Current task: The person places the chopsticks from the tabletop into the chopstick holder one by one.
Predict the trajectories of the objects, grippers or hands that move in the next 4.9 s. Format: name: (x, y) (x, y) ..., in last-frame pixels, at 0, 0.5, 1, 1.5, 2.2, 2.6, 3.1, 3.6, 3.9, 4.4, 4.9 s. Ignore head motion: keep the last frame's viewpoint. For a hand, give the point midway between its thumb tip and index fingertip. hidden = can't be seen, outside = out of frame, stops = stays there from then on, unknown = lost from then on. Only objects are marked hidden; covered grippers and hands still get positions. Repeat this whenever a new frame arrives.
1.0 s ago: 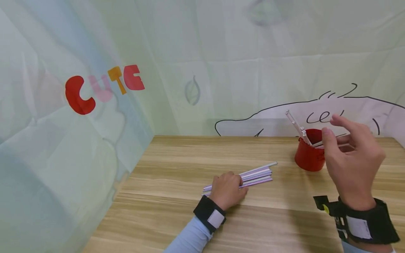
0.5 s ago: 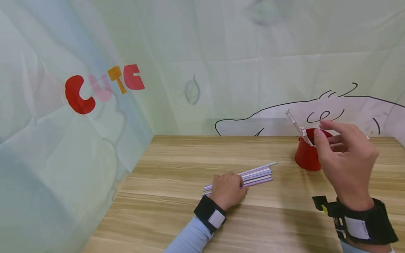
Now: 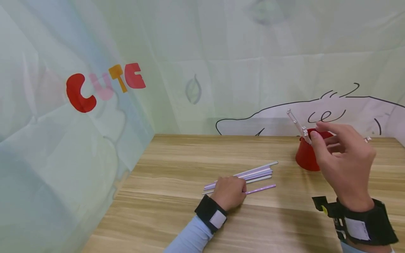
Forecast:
purple chopstick: (247, 193) (251, 197) (258, 191) (264, 178) (267, 172) (268, 171) (272, 172) (302, 148) (326, 137) (324, 135) hidden
left hand: (235, 192) (239, 196) (248, 189) (252, 181) (254, 177) (255, 177) (257, 181) (248, 181) (243, 183) (242, 184) (238, 188)
right hand: (305, 129) (301, 130) (297, 133) (289, 140) (269, 160) (268, 161) (272, 157) (300, 136) (326, 126) (322, 124) (322, 123)

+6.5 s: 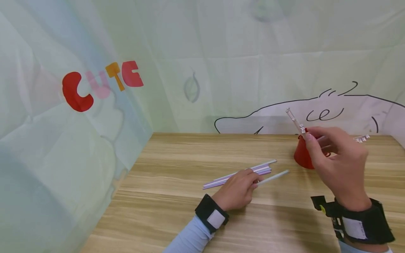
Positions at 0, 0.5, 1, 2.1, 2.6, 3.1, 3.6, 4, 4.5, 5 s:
pale green chopstick: (258, 183) (260, 179) (263, 172) (276, 165) (315, 143) (324, 139) (320, 140) (300, 151) (279, 161) (264, 181)
left hand: (251, 182) (253, 178) (253, 173) (255, 175) (252, 174) (245, 178) (244, 181) (244, 181) (244, 182) (236, 186)
right hand: (298, 133) (285, 142) (270, 156) (283, 149) (308, 135) (319, 130) (314, 128) (313, 123) (310, 127) (293, 138)

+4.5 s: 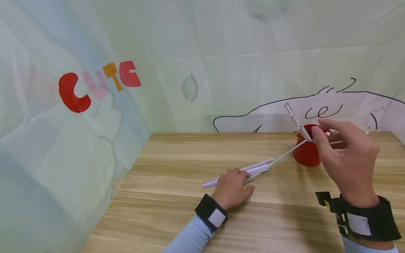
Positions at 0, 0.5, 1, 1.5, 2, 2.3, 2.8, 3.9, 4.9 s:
pale green chopstick: (277, 160) (262, 179) (260, 182) (256, 168) (276, 164) (298, 140) (321, 130) hidden hidden
pale green chopstick: (246, 168) (246, 168) (246, 168) (246, 168) (246, 168) (246, 168) (245, 173) (252, 185) (250, 186)
purple chopstick: hidden hidden hidden hidden hidden hidden (246, 176) (251, 188) (250, 189)
left hand: (243, 181) (235, 185) (243, 182) (249, 165) (243, 159) (241, 173) (238, 182) (241, 192) (233, 193)
right hand: (308, 125) (291, 136) (263, 153) (250, 171) (261, 157) (285, 139) (313, 125) (310, 120) (300, 126)

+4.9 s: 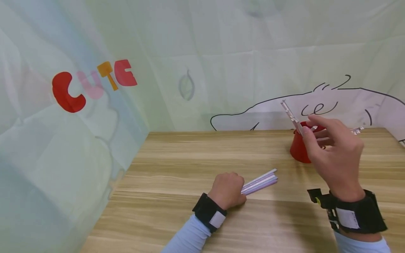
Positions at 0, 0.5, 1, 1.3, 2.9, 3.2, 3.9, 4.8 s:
purple chopstick: (249, 192) (245, 187) (250, 181) (250, 173) (261, 160) (283, 149) (323, 127) hidden
left hand: (231, 191) (229, 186) (236, 180) (239, 173) (245, 168) (244, 170) (243, 178) (240, 183)
right hand: (297, 123) (289, 127) (284, 132) (277, 139) (276, 141) unknown

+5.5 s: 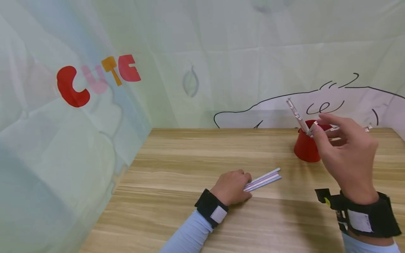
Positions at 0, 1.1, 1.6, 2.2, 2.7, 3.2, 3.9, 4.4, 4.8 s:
light blue chopstick: (252, 188) (249, 183) (250, 181) (255, 177) (262, 167) (263, 165) (266, 163) (271, 157) (284, 147)
left hand: (240, 186) (235, 183) (238, 180) (243, 176) (247, 170) (249, 168) (249, 167) (250, 168) (249, 170)
right hand: (307, 121) (295, 126) (294, 129) (291, 131) (283, 137) (276, 144) (270, 158) (275, 150) (284, 142)

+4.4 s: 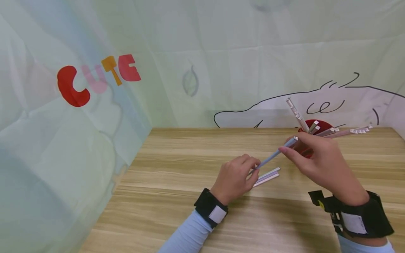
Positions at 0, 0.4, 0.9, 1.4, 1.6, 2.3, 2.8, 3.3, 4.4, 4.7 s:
light blue chopstick: (271, 157) (285, 146) (293, 140) (316, 131) (322, 129) (326, 127) (319, 134) (319, 134) hidden hidden
purple chopstick: (258, 179) (258, 179) (258, 179) (258, 179) (258, 179) (258, 179) (258, 179) (258, 179) (252, 186) (252, 187)
left hand: (250, 167) (249, 169) (249, 174) (248, 176) (249, 176) (248, 176) (248, 178) (245, 181) (236, 184) (240, 178)
right hand: (275, 150) (284, 142) (289, 135) (308, 122) (315, 119) (322, 117) (322, 115) (314, 119) (303, 125) (301, 126)

